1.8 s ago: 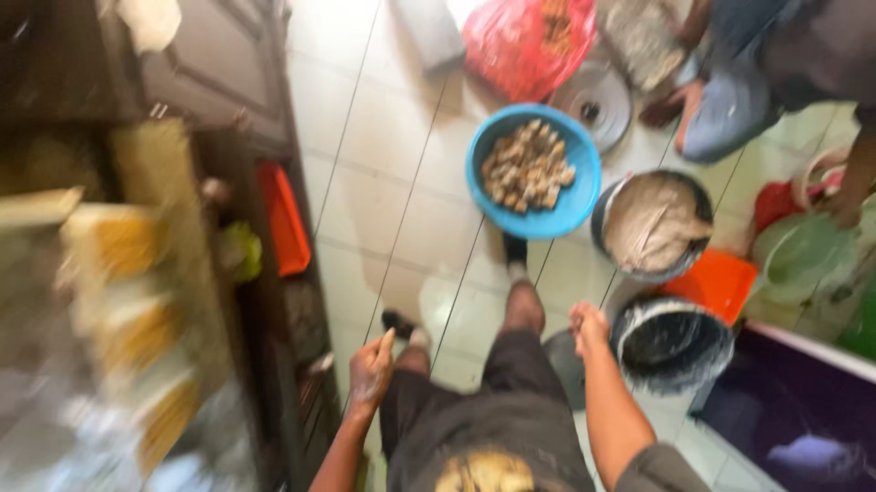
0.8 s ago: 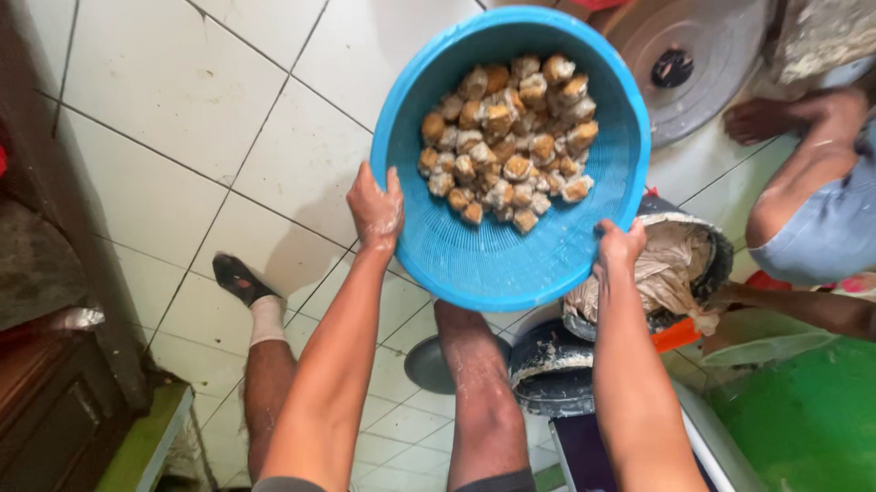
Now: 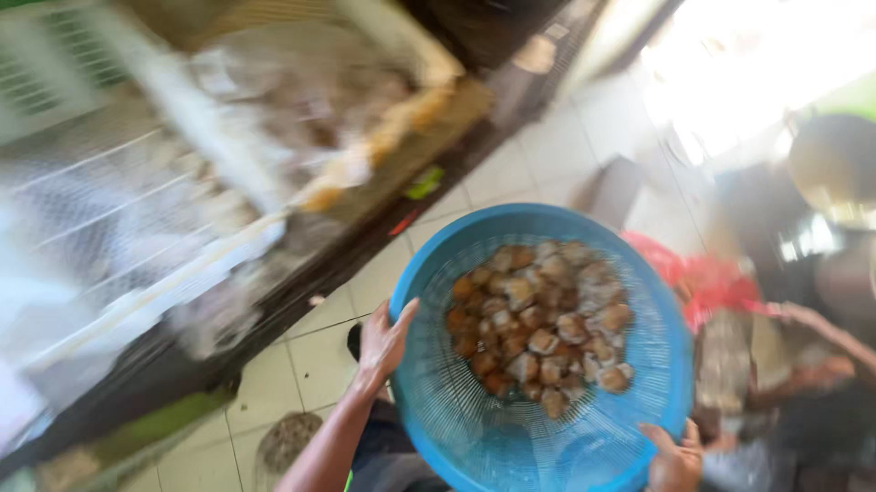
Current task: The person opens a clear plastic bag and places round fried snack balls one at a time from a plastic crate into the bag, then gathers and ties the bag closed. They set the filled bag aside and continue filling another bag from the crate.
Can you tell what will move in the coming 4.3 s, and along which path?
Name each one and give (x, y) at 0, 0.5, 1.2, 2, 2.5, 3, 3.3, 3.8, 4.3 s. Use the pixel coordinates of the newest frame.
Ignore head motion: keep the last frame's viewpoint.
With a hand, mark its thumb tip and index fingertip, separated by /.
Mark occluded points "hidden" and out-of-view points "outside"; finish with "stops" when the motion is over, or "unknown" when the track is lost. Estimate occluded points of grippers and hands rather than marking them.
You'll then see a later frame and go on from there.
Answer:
blue plastic colander: (542, 353) (457, 227) (257, 9) outside outside outside outside (556, 226) (569, 377)
pile of fried snack balls: (539, 328) (418, 207) (217, 65) (124, 104) (120, 156) (139, 192) stops
left hand: (412, 304)/(408, 309) (167, 210)/(204, 218) (140, 194)/(178, 177) (217, 195)/(242, 163) (230, 188)/(254, 162) (253, 156)/(294, 127) (230, 180)/(277, 163) (277, 234)/(309, 245) (454, 325)/(451, 298)
right hand: (644, 424)/(654, 408) (654, 282)/(669, 251) outside outside outside outside outside (575, 378)/(591, 338) (541, 453)/(540, 452)

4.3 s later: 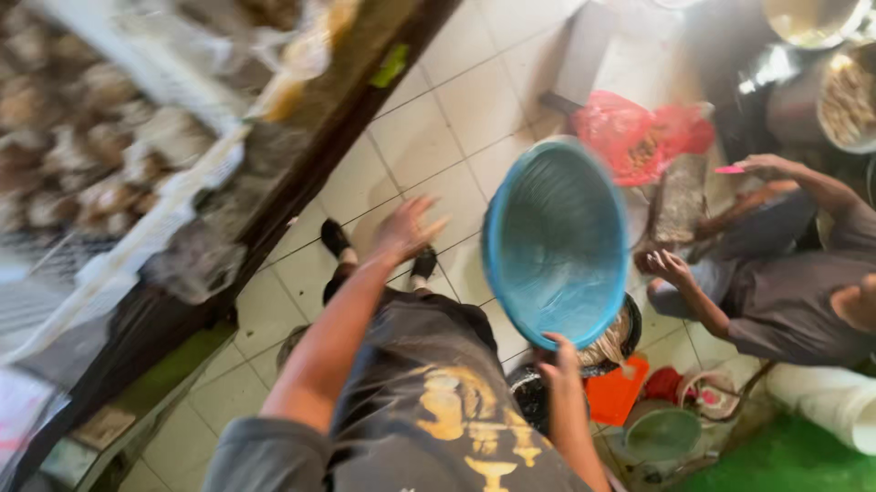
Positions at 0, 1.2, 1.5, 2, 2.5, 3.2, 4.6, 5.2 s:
blue plastic colander: (557, 246) (532, 201) stops
left hand: (446, 221)/(437, 195) (255, 394)/(282, 383) (204, 374)/(189, 369) (66, 402)/(43, 408) (239, 270)/(216, 267) (223, 282)/(209, 277) (331, 372)/(323, 365) (351, 386)/(341, 381)
right hand: (541, 316)/(539, 315) (442, 232)/(431, 223) (407, 129)/(404, 124) (292, 195)/(295, 193) (272, 237)/(256, 227) (299, 238)/(282, 217) (355, 77)/(368, 44) (340, 102)/(347, 77)

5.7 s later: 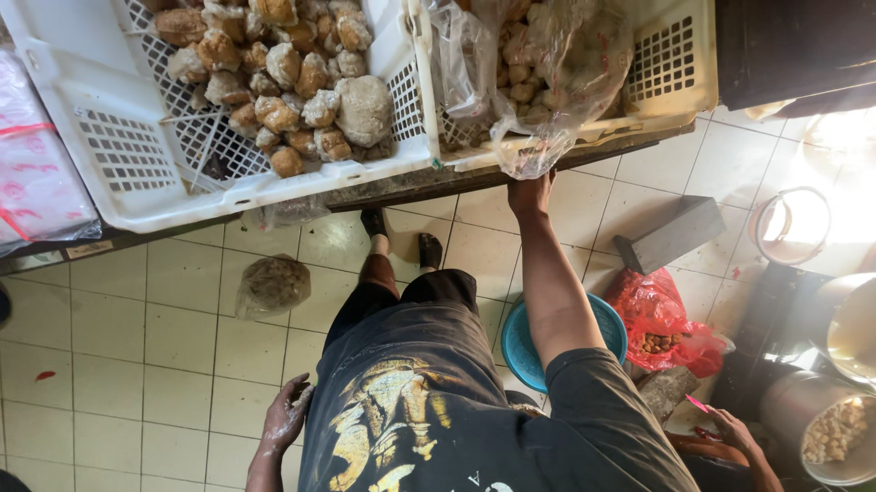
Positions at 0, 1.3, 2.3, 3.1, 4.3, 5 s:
left hand: (315, 383)/(309, 368) (309, 377)/(303, 362) (308, 374)/(301, 359) (309, 375)/(303, 360) (307, 381)/(303, 364) (312, 367)/(309, 350)
right hand: (505, 158)/(518, 135) (550, 148)/(553, 139) (526, 151)/(541, 135) (527, 153)/(526, 147) (553, 152)/(548, 148) (581, 185)/(596, 173)

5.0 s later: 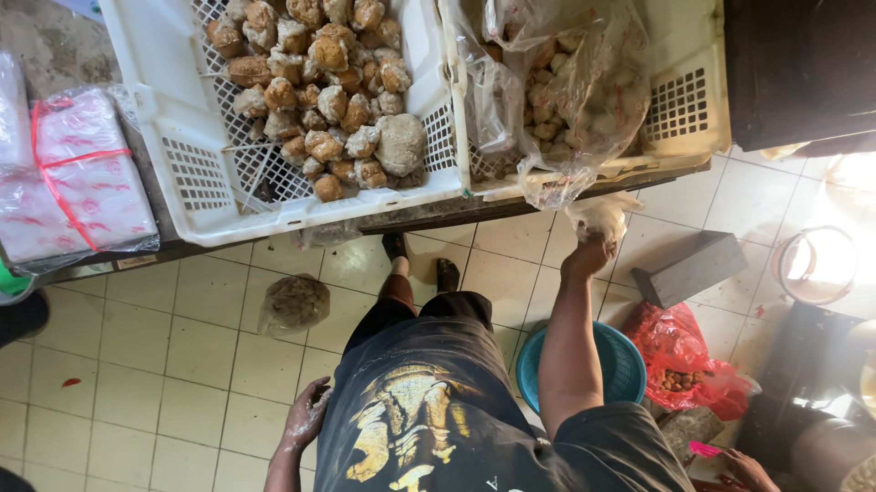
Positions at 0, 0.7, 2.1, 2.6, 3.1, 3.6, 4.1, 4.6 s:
crumpled clear plastic bag: (597, 219) (591, 234) (510, 303) (447, 301) (505, 288) (486, 281) (468, 274) (396, 249)
left hand: (334, 386)/(331, 369) (358, 343)/(359, 326) (391, 271)/(397, 266) (431, 303)/(436, 293) (506, 300)/(501, 274) (329, 367)/(328, 355) (421, 315)/(418, 287) (383, 258)/(386, 243)
right hand: (600, 217)/(614, 207) (600, 248)/(605, 230) (512, 323)/(514, 313) (462, 336)/(461, 306) (495, 292)/(501, 279) (514, 178)/(520, 172) (453, 290)/(453, 280) (433, 273)/(434, 255)

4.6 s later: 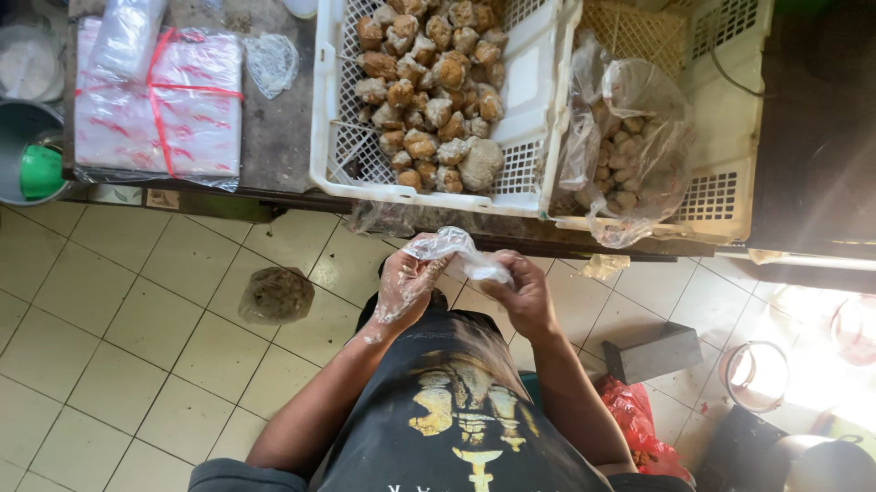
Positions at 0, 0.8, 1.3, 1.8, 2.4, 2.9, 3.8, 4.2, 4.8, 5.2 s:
crumpled clear plastic bag: (458, 254) (414, 220) (408, 191) (409, 193) (397, 203) (415, 234) (380, 246) (375, 272) (394, 266) (413, 250)
left hand: (449, 258)/(454, 246) (366, 220)/(388, 206) (367, 164)/(380, 166) (387, 182)/(392, 181) (413, 254)/(395, 216) (411, 235)/(409, 223) (375, 237)/(375, 216) (383, 258)/(388, 243) (407, 273)/(412, 236) (425, 241)/(419, 240)
right hand: (483, 285)/(485, 270) (476, 225)/(474, 210) (486, 200)/(487, 194) (444, 203)/(446, 185) (422, 222)/(431, 224) (425, 235)/(427, 244) (436, 264)/(445, 257) (398, 277)/(408, 267) (419, 259)/(430, 253) (420, 257)/(438, 251)

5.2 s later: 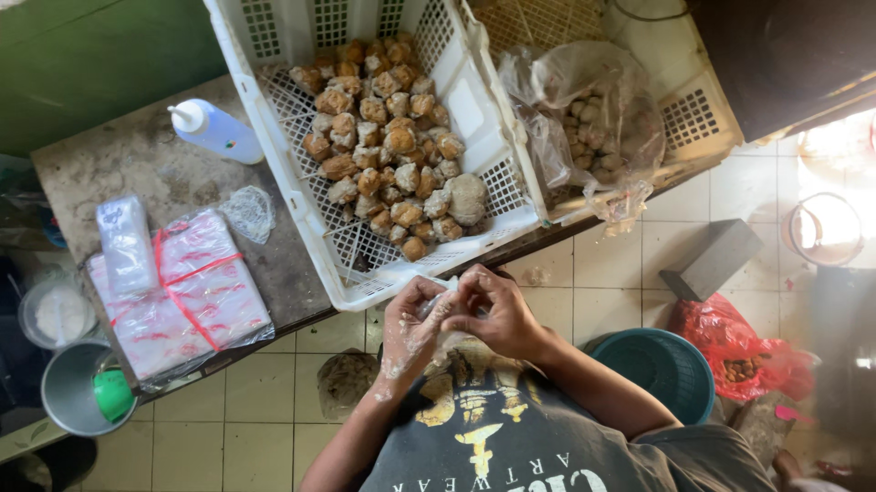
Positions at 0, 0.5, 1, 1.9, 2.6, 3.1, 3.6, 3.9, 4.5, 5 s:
crumpled clear plastic bag: (443, 312) (445, 322) (439, 277) (437, 317) (461, 338) (454, 322) (452, 313) (454, 307) (465, 322) (455, 304)
left hand: (450, 298)/(444, 300) (432, 309)/(422, 317) (444, 297)/(442, 283) (444, 341)/(419, 329) (470, 346)/(469, 334) (458, 325)/(454, 319) (455, 315)/(442, 309) (442, 304)/(442, 300) (460, 327)/(457, 318) (453, 312)/(463, 308)
right hand: (453, 316)/(466, 300) (469, 312)/(478, 305) (464, 281)/(474, 273) (466, 317)/(467, 310) (480, 333)/(486, 323) (479, 319)/(484, 307) (467, 306)/(467, 295) (483, 305)/(469, 288) (486, 322)/(494, 311) (466, 293)/(486, 296)

